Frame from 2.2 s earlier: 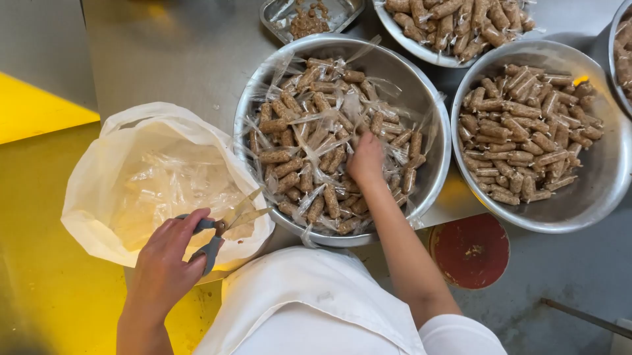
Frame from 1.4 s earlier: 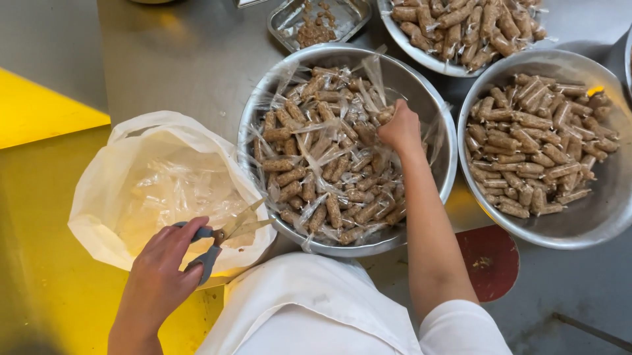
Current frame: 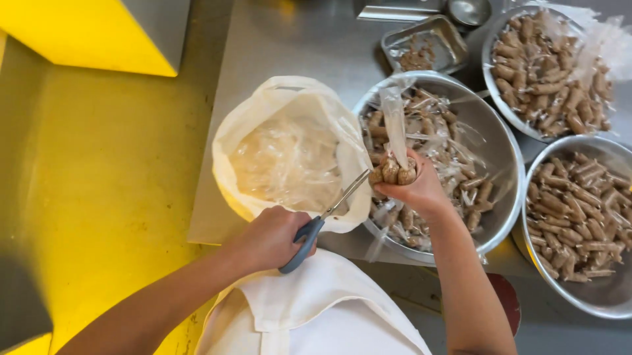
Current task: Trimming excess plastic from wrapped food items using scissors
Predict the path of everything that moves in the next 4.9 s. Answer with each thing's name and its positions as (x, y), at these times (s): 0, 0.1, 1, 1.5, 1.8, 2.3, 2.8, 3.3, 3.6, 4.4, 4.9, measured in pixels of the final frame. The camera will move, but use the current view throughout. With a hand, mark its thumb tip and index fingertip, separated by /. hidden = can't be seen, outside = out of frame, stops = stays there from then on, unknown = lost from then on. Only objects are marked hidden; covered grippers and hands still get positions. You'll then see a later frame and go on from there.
grey-handled scissors: (322, 219) (308, 219) (277, 231) (274, 227) (273, 225) (256, 222) (312, 237) (309, 230) (308, 232) (297, 222) (294, 221)
bunch of plastic-wrapped sausages: (393, 173) (375, 178) (339, 177) (335, 182) (333, 185) (352, 163) (365, 147) (367, 152) (369, 152) (361, 162) (340, 174)
left hand: (315, 247)/(305, 235) (299, 246)/(291, 241) (264, 255)/(267, 251) (266, 252)/(268, 249) (265, 254)/(266, 254) (257, 248)/(256, 257) (314, 266)/(318, 275) (316, 250)/(321, 263) (315, 257)/(317, 266) (300, 250)/(301, 250) (293, 248)/(289, 236)
right hand: (373, 195)/(382, 161) (358, 200)/(361, 165) (339, 195)/(338, 170) (341, 194)/(334, 172) (343, 192)/(334, 175) (337, 179)/(334, 157) (373, 141)/(373, 127) (373, 142)/(373, 127) (377, 143)/(375, 130) (369, 147)/(367, 149) (342, 156)/(343, 161)

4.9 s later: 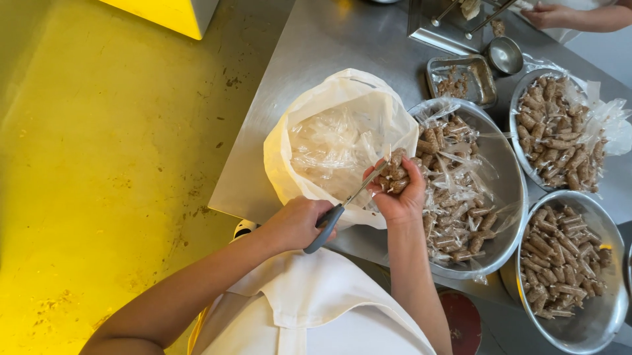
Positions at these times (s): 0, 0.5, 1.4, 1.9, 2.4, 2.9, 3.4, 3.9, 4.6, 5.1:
grey-handled scissors: (341, 207) (332, 202) (324, 188) (369, 189) (408, 188) (400, 190) (409, 199) (411, 196) (413, 203) (385, 206)
bunch of plastic-wrapped sausages: (394, 174) (385, 168) (484, 187) hidden hidden hidden hidden hidden hidden hidden
bunch of plastic-wrapped sausages: hidden hidden hidden hidden hidden (538, 197) (512, 193) (491, 180) (529, 204) (459, 175)
left hand: (337, 232)/(330, 220) (330, 225)/(330, 225) (333, 209)/(333, 211) (375, 212)/(373, 212) (416, 208)/(411, 207) (410, 209)/(404, 206) (418, 218)/(413, 215) (419, 218)/(414, 213) (419, 224)/(417, 213) (381, 231)/(366, 219)
right hand: (402, 157)/(399, 162) (389, 152)/(391, 158) (507, 181)/(496, 175) (439, 219)/(442, 214) (445, 211)/(444, 199) (533, 207)/(545, 202) (498, 191)/(513, 192) (478, 190)/(486, 173) (518, 197)/(530, 197) (429, 196)/(438, 165)

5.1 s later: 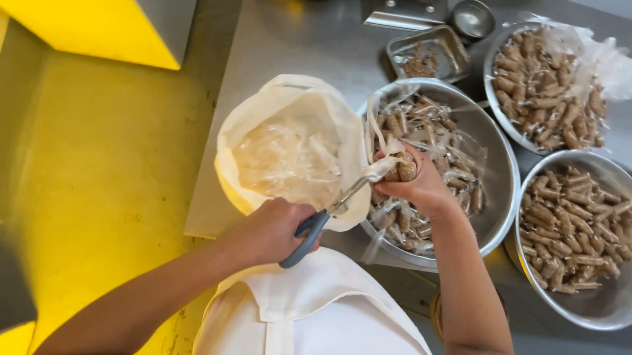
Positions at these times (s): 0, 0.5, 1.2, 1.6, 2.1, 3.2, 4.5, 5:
grey-handled scissors: (327, 214) (291, 210) (290, 213) (284, 220) (279, 218) (304, 236) (316, 230) (308, 220)
bunch of plastic-wrapped sausages: (400, 168) (354, 160) (333, 172) (342, 169) (334, 179) (393, 136) (372, 158) (367, 160)
left hand: (322, 242)/(311, 231) (284, 244)/(285, 241) (279, 245)/(281, 242) (275, 246)/(273, 242) (270, 245)/(274, 248) (297, 267)/(307, 277) (318, 260)/(322, 261) (311, 243)/(312, 249)
right hand: (372, 196)/(377, 161) (348, 166)/(356, 144) (345, 162)/(334, 155) (356, 161)/(349, 154) (347, 172)/(340, 167) (397, 133)/(401, 115) (375, 153)/(376, 138) (375, 148)/(373, 143)

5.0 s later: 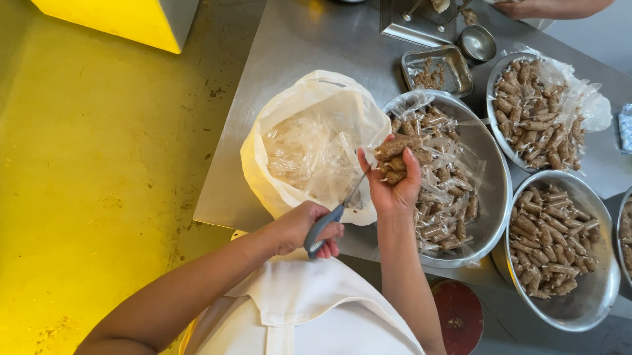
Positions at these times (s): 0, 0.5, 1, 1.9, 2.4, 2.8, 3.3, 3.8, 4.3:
grey-handled scissors: (340, 210) (337, 208) (332, 206) (307, 197) (337, 193) (365, 194) (379, 193) (392, 196) (383, 195)
bunch of plastic-wrapped sausages: (397, 159) (389, 164) (391, 161) (576, 210) hidden hidden hidden hidden hidden
bunch of plastic-wrapped sausages: hidden hidden hidden hidden hidden hidden (454, 182) (446, 172) (471, 181)
left hand: (343, 232)/(341, 238) (337, 232)/(332, 236) (336, 221)/(340, 236) (307, 211)/(312, 223) (340, 211)/(341, 220) (372, 209)/(373, 219) (387, 211)/(386, 218) (400, 212)/(398, 220) (393, 211)/(390, 218)
right hand: (407, 148)/(403, 143) (395, 149)/(395, 154) (392, 153)/(393, 157) (610, 225)/(593, 209) (445, 195)/(442, 186) (446, 197)/(449, 184) (456, 191)/(453, 184) (449, 185)/(446, 167) (470, 196)/(469, 187)

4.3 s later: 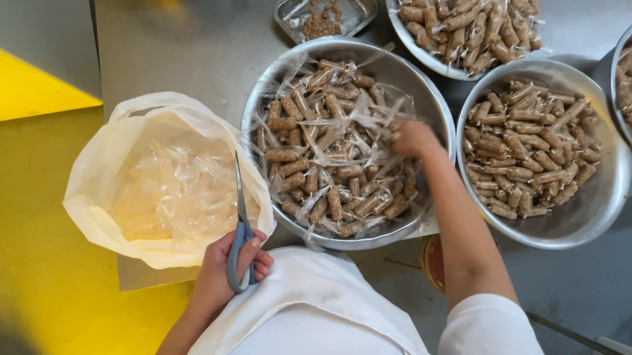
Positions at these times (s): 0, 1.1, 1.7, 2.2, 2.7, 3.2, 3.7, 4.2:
grey-handled scissors: (243, 223) (194, 264) (157, 274) (159, 274) (143, 269) (141, 281) (143, 282) (138, 271)
bunch of plastic-wrapped sausages: (394, 132) (257, 179) (210, 202) (222, 191) (203, 194) (182, 208) (182, 204) (217, 181)
left hand: (258, 237)/(266, 242) (190, 301)/(187, 285) (151, 307)/(156, 299) (151, 311)/(157, 302) (142, 305)/(153, 303) (143, 313)/(157, 317) (145, 315)/(162, 316) (144, 290)/(159, 296)
right hand: (398, 151)/(397, 139) (247, 209)/(246, 171) (209, 226)/(201, 201) (224, 214)/(221, 189) (215, 187)/(194, 181) (191, 195)/(169, 194) (188, 190)/(173, 189) (208, 175)/(202, 168)

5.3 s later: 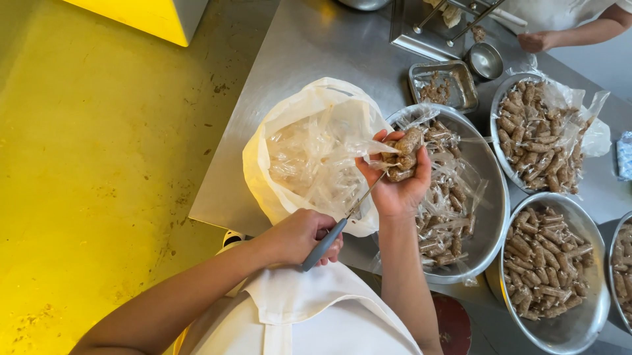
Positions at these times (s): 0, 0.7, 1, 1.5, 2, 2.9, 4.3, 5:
grey-handled scissors: (344, 221) (341, 216) (340, 214) (342, 215) (336, 215) (333, 216) (290, 150) (264, 175)
bunch of plastic-wrapped sausages: (402, 155) (393, 158) (391, 159) (394, 162) (387, 167) (391, 169) hidden hidden
left hand: (340, 250)/(340, 246) (340, 242)/(342, 247) (341, 237)/(341, 246) (344, 239)/(346, 249) (340, 236)/(340, 246) (333, 242)/(334, 245) (302, 169)/(291, 138) (276, 199)/(270, 171)
right hand: (422, 147)/(404, 139) (405, 152)/(396, 140) (402, 156)/(394, 144) (408, 158)/(400, 146) (399, 161)/(392, 151) (401, 163)/(399, 153) (414, 171)/(409, 149) (468, 189)/(475, 195)

